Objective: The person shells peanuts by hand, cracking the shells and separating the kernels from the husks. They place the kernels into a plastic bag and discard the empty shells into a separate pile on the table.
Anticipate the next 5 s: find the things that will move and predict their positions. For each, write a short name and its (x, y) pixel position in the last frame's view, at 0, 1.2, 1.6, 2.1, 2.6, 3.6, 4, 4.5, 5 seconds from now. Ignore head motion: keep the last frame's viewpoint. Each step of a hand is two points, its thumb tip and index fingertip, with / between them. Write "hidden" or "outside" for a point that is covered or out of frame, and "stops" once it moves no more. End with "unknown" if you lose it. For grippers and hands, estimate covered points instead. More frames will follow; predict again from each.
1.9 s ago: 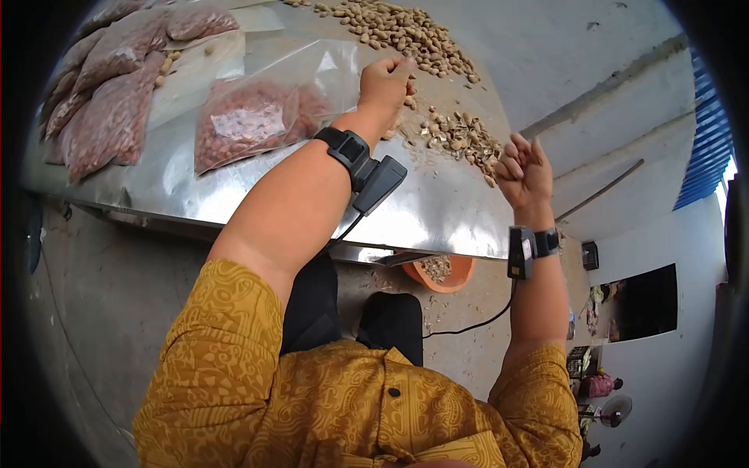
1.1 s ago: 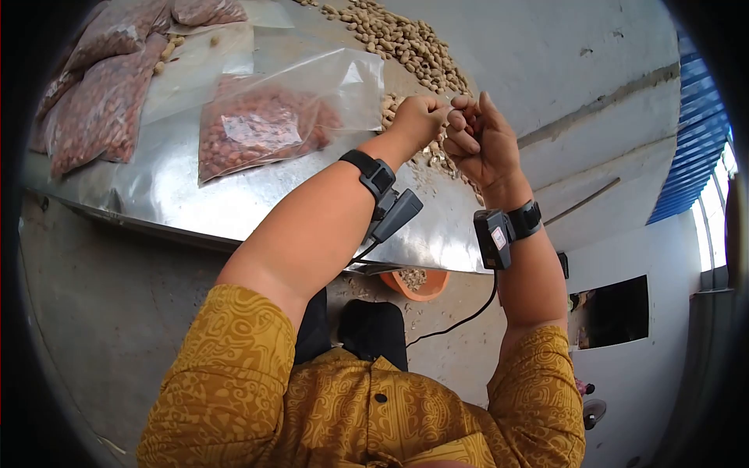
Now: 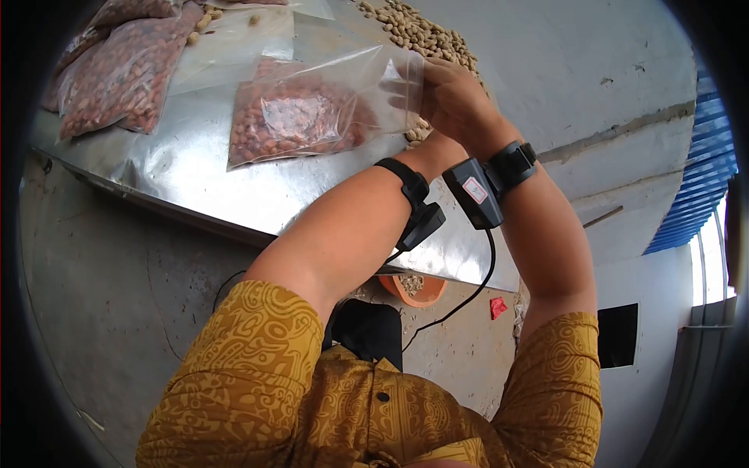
peanut pod: hidden (476, 148) (478, 148) (490, 139) (492, 141) (496, 166) (493, 166) (483, 156) (483, 145)
left hand: (481, 132)/(480, 125) (473, 151)/(467, 147) (475, 152)/(469, 147) (486, 139)/(487, 147) (490, 141)/(491, 148) (497, 166)/(491, 174) (492, 164)/(489, 167) (480, 150)/(481, 150) (479, 145)/(479, 139)
right hand: (415, 63)/(399, 63) (610, 286)/(596, 284) (626, 282)/(601, 260) (629, 242)/(593, 207) (581, 195)/(552, 175) (502, 173)/(499, 162) (532, 189)/(532, 183) (516, 179)/(515, 166) (483, 151)/(480, 141)

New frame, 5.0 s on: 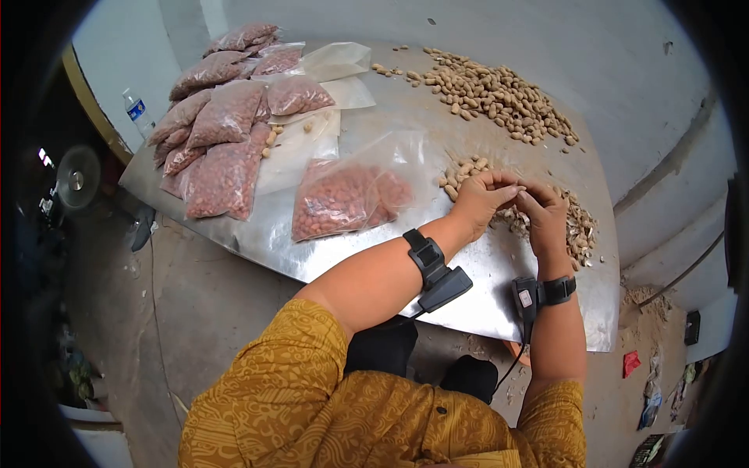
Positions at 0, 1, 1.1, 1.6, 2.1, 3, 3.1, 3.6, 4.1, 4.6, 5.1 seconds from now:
peanut pod: (520, 187) (528, 195) (528, 195) (523, 196) (524, 197) (570, 191) hidden hidden hidden hidden hidden
peanut pod: hidden hidden hidden hidden hidden hidden hidden hidden hidden (506, 175) (516, 189)
left hand: (513, 188)/(514, 181) (526, 200)/(532, 199) (524, 201)/(530, 197) (520, 201)/(522, 201) (521, 199)/(522, 200) (494, 166)/(491, 161) (487, 169)/(486, 158) (485, 187)/(482, 179) (495, 171)/(489, 163) (509, 184)/(503, 168) (517, 196)/(513, 181)
right hand: (520, 194)/(518, 183) (534, 198)/(528, 192) (534, 198)/(526, 192) (527, 203)/(524, 190) (528, 200)/(519, 190) (574, 190)/(570, 184) (590, 194)/(588, 186) (573, 192)/(572, 180) (564, 200)/(563, 189) (544, 213)/(542, 211) (567, 197)/(572, 186)

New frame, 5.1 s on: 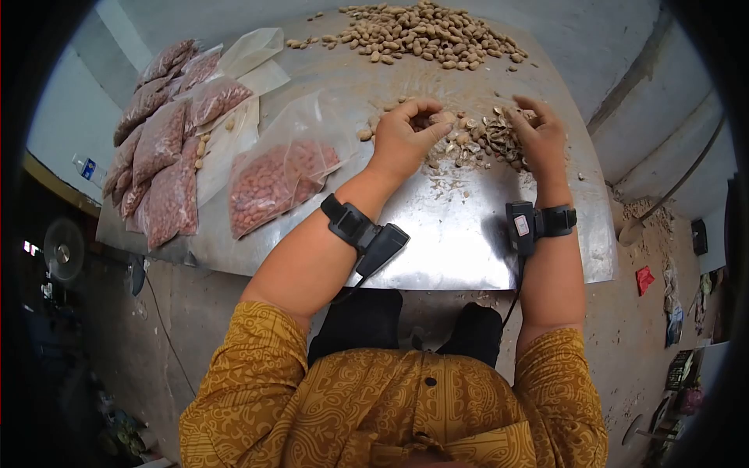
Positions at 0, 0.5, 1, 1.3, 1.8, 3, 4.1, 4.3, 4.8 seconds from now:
peanut pod: (444, 118) (457, 122) (460, 120) (459, 120) (459, 132) (460, 126) (450, 111) (455, 115) (466, 126)
left hand: (446, 126)/(439, 111) (462, 132)/(462, 114) (461, 131)/(459, 113) (461, 129)/(462, 116) (464, 138)/(466, 140) (459, 128)/(462, 135) (439, 108)/(457, 107) (451, 117)/(456, 111) (461, 130)/(462, 113)
right hand: (512, 113)/(517, 100) (467, 129)/(458, 120) (475, 119)/(457, 129) (471, 123)/(457, 130) (460, 138)/(452, 125) (458, 141)/(456, 118) (502, 107)/(503, 104) (491, 110)/(473, 113) (479, 116)/(463, 116)

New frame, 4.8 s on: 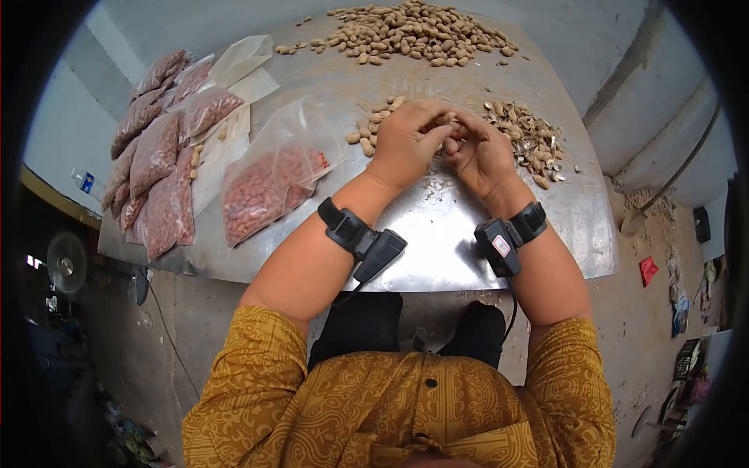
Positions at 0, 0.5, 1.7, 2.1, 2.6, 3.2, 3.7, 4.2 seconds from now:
left hand: (447, 128)/(447, 111) (436, 113)/(447, 118) (455, 132)/(451, 133) (449, 126)/(451, 136) (440, 117)/(450, 126) (452, 134)/(448, 116) (448, 136)/(451, 114) (454, 139)/(460, 109)
right hand: (466, 112)/(449, 114) (445, 130)/(440, 113) (454, 115)/(441, 117) (456, 118)/(443, 118) (462, 111)/(452, 112) (463, 109)/(456, 118) (463, 114)/(455, 120) (480, 119)/(478, 105)

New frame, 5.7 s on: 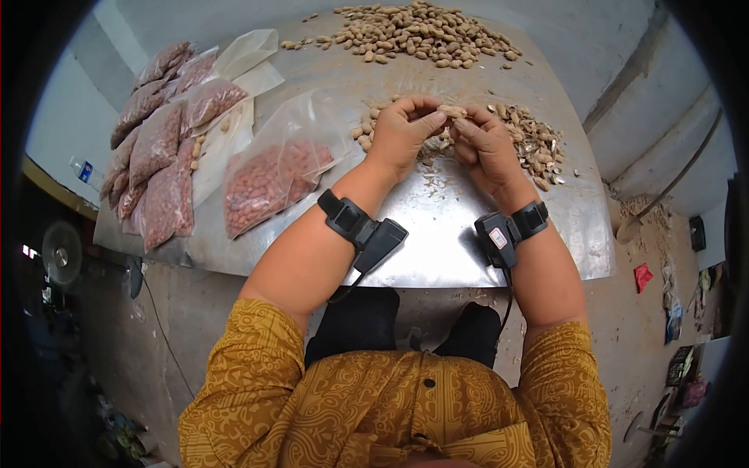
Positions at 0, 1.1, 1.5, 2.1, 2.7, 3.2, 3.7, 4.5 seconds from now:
peanut pod: (452, 111) (460, 120) (446, 117) (446, 112) (464, 121) (459, 118) (454, 127) (473, 123)
left hand: (442, 115)/(442, 106) (462, 120)/(466, 130) (448, 112)/(451, 123) (442, 106)/(449, 127) (465, 128)/(462, 111) (450, 109)/(455, 120) (443, 111)/(452, 130) (475, 139)/(476, 114)
right hand: (459, 121)/(452, 110) (444, 129)/(433, 128) (444, 128)/(435, 110) (451, 125)/(437, 105) (469, 117)/(455, 113) (454, 120)/(450, 119) (467, 123)/(456, 122) (482, 108)/(475, 106)

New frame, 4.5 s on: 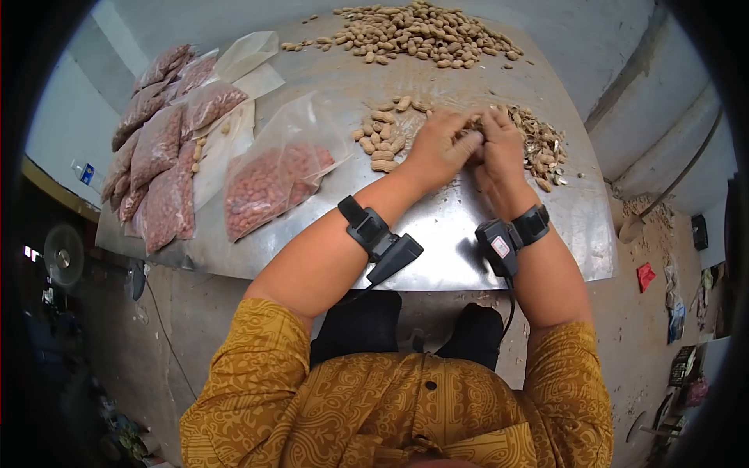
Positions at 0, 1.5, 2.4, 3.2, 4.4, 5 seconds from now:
peanut pod: hidden (424, 113) (457, 121) (458, 122) hidden hidden
few red peanut kernels: hidden hidden hidden (474, 139) (502, 131) hidden
left hand: (477, 141)/(478, 115) (425, 120)/(428, 110) (456, 129)/(452, 124) (455, 124)/(459, 112) (445, 134)/(450, 124) (453, 121)/(449, 106)
right hand: (484, 109)/(477, 107) (485, 109)/(480, 104) (461, 117)/(455, 116) (475, 115)/(461, 107) (502, 109)/(493, 100) (466, 116)/(460, 123)

